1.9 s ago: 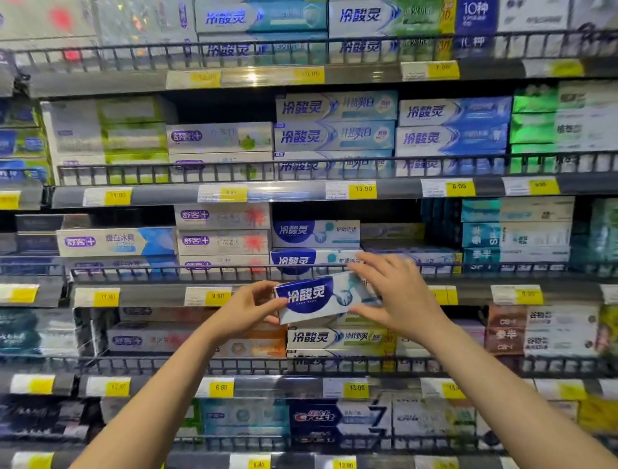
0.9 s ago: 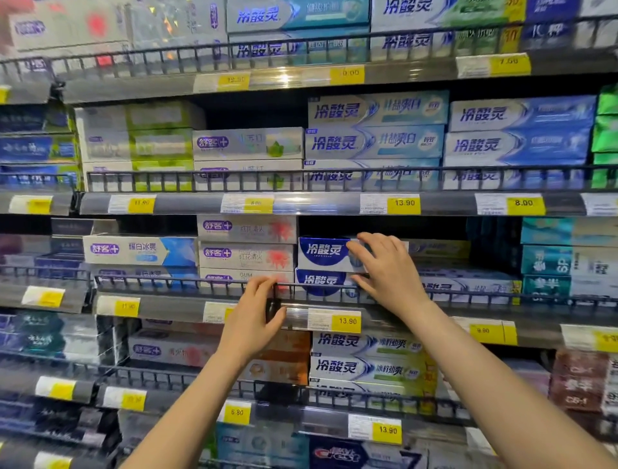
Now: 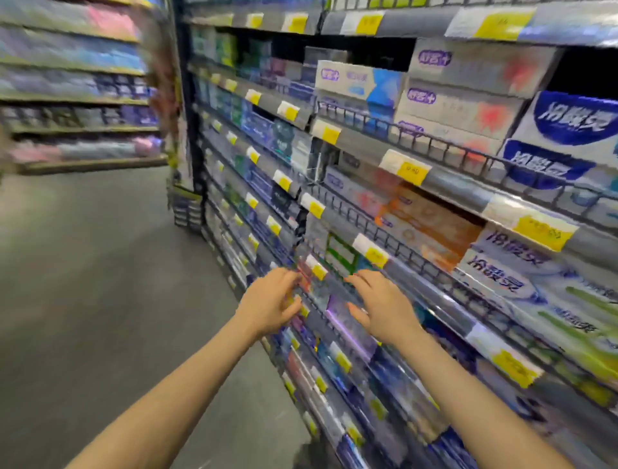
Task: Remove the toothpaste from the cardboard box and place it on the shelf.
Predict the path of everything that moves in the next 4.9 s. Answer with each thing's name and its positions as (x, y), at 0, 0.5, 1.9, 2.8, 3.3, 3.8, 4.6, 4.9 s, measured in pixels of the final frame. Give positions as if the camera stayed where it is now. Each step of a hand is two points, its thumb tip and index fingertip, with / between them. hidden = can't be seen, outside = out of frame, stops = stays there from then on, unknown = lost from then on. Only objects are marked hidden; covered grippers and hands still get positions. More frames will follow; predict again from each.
left hand: (301, 298)/(297, 285) outside/(38, 452) outside outside outside outside unknown
right hand: (349, 310)/(349, 283) (144, 403)/(145, 378) outside outside outside outside outside unknown

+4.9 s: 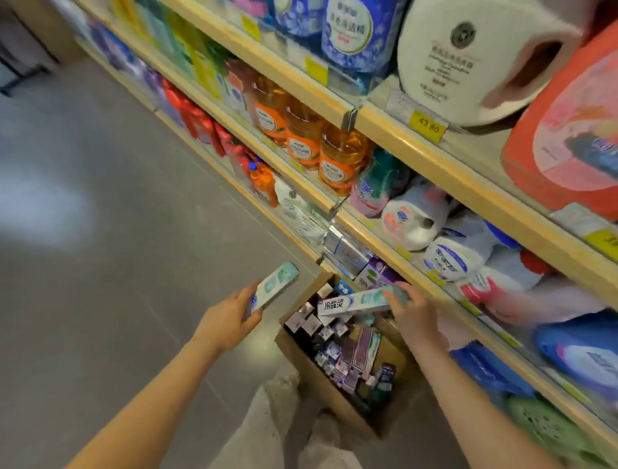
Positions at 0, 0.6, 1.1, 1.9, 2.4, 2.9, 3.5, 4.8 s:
white and teal toothpaste box: (271, 288) outside hidden hidden hidden hidden hidden hidden
white and teal toothpaste box: (361, 302) (94, 286) outside hidden hidden hidden hidden hidden
left hand: (261, 306)/(260, 275) outside unknown
right hand: (385, 292)/(388, 288) (117, 235)/(138, 231) outside unknown

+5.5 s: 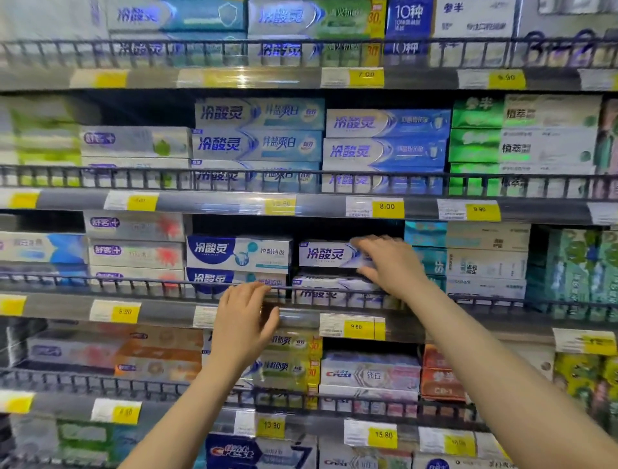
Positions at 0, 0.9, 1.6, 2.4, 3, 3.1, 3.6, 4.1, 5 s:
white and teal toothpaste box: (348, 254) (343, 267) hidden hidden hidden hidden hidden hidden hidden
left hand: (276, 307)/(267, 290) (274, 306)/(265, 296) outside unknown
right hand: (356, 264)/(349, 235) (338, 284)/(333, 261) outside unknown

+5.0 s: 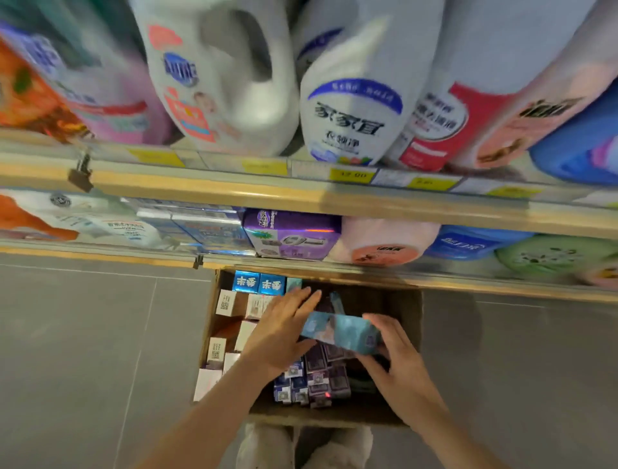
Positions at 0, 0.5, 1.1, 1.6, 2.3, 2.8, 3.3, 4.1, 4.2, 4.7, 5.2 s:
white and teal toothpaste box: (338, 331) (265, 320) (227, 308) (212, 328) hidden hidden hidden hidden hidden hidden hidden
white and teal toothpaste box: (294, 285) (294, 285) (302, 301) (330, 315) hidden hidden hidden hidden hidden hidden hidden
left hand: (308, 344)/(317, 293) (244, 354)/(245, 306) (216, 330)/(215, 299) (202, 371)/(204, 305) unknown
right hand: (356, 351)/(357, 316) (278, 344)/(290, 287) (302, 323)/(303, 302) (343, 328)/(350, 286) unknown

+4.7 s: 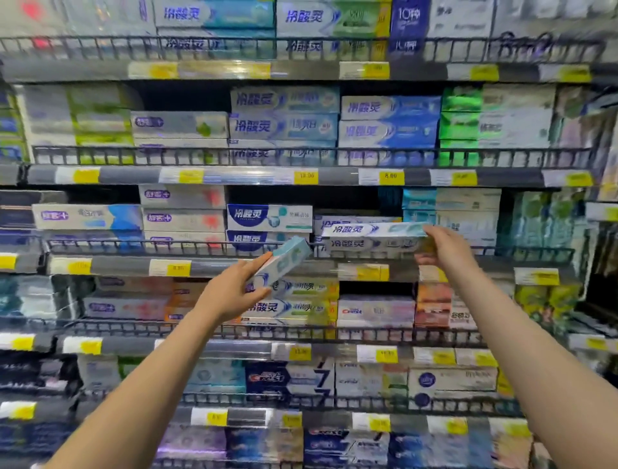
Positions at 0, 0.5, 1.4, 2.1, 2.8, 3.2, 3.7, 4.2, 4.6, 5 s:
white and teal toothpaste box: (278, 265) (278, 259) (306, 261) (371, 278) (377, 267) (372, 205) (360, 207) stops
white and teal toothpaste box: (377, 237) (360, 224) (362, 226) (356, 226) stops
left hand: (271, 284)/(270, 245) (272, 279)/(267, 242) (301, 280)/(300, 245) (337, 280)/(333, 271) (328, 268)/(321, 255) (303, 265)/(292, 245) stops
right hand: (424, 226)/(420, 229) (398, 204)/(401, 217) (371, 248)/(374, 218) (401, 276)/(398, 268) (388, 286)/(384, 255) (379, 222)/(380, 194) (363, 219)/(362, 195) (360, 223)/(360, 196) stops

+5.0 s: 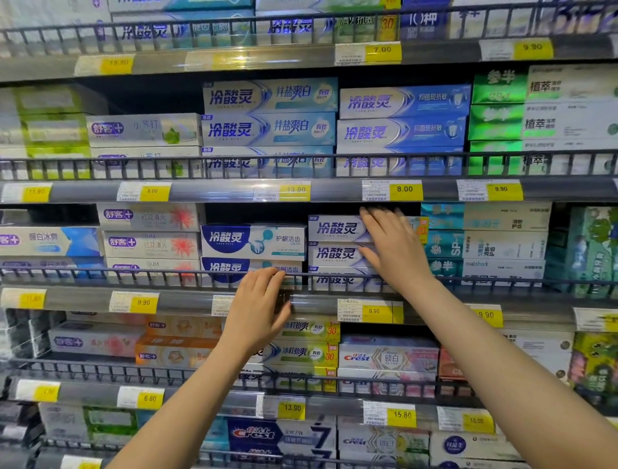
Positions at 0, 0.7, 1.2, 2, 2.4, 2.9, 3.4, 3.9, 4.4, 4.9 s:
left hand: (291, 300)/(281, 274) (208, 361)/(203, 337) outside unknown
right hand: (361, 248)/(365, 211) (270, 351)/(264, 321) outside unknown

